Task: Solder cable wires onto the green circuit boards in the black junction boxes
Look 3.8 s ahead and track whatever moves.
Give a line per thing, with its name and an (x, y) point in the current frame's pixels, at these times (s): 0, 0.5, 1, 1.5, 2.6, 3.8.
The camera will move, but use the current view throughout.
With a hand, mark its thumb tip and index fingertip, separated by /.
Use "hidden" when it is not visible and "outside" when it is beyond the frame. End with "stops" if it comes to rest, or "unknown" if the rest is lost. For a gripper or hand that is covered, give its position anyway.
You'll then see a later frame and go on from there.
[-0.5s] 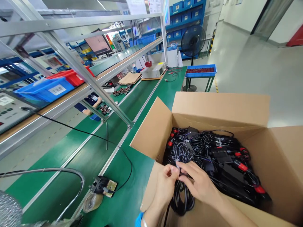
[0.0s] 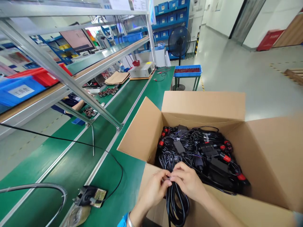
coiled black cable with adapter: (176, 195) (172, 197) (175, 199) (177, 196) (174, 189) (172, 185)
left hand: (170, 181)/(172, 181) (169, 170)/(167, 179) (171, 185)/(171, 185) (174, 187)/(175, 190) (167, 179)/(173, 179) (173, 177)/(174, 177)
right hand: (173, 175)/(170, 179) (171, 180)/(172, 185) (175, 182)/(173, 184) (177, 182)/(177, 181) (173, 170)/(174, 175) (171, 173)/(171, 173)

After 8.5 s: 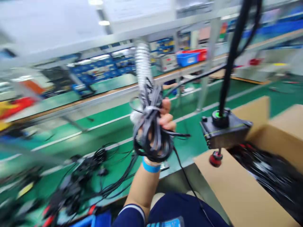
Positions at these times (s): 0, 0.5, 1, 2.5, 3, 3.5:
coiled black cable with adapter: (151, 123) outside outside (86, 160) hidden hidden

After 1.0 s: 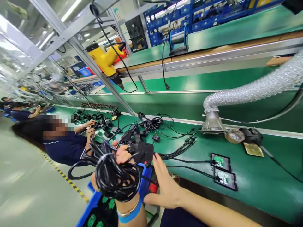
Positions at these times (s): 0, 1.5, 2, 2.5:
coiled black cable with adapter: (115, 170) (147, 122) hidden hidden
left hand: (106, 166)/(111, 149) (137, 119)/(138, 119) unknown
right hand: (143, 199)/(152, 157) (170, 138)/(172, 135) (197, 151)/(198, 148) unknown

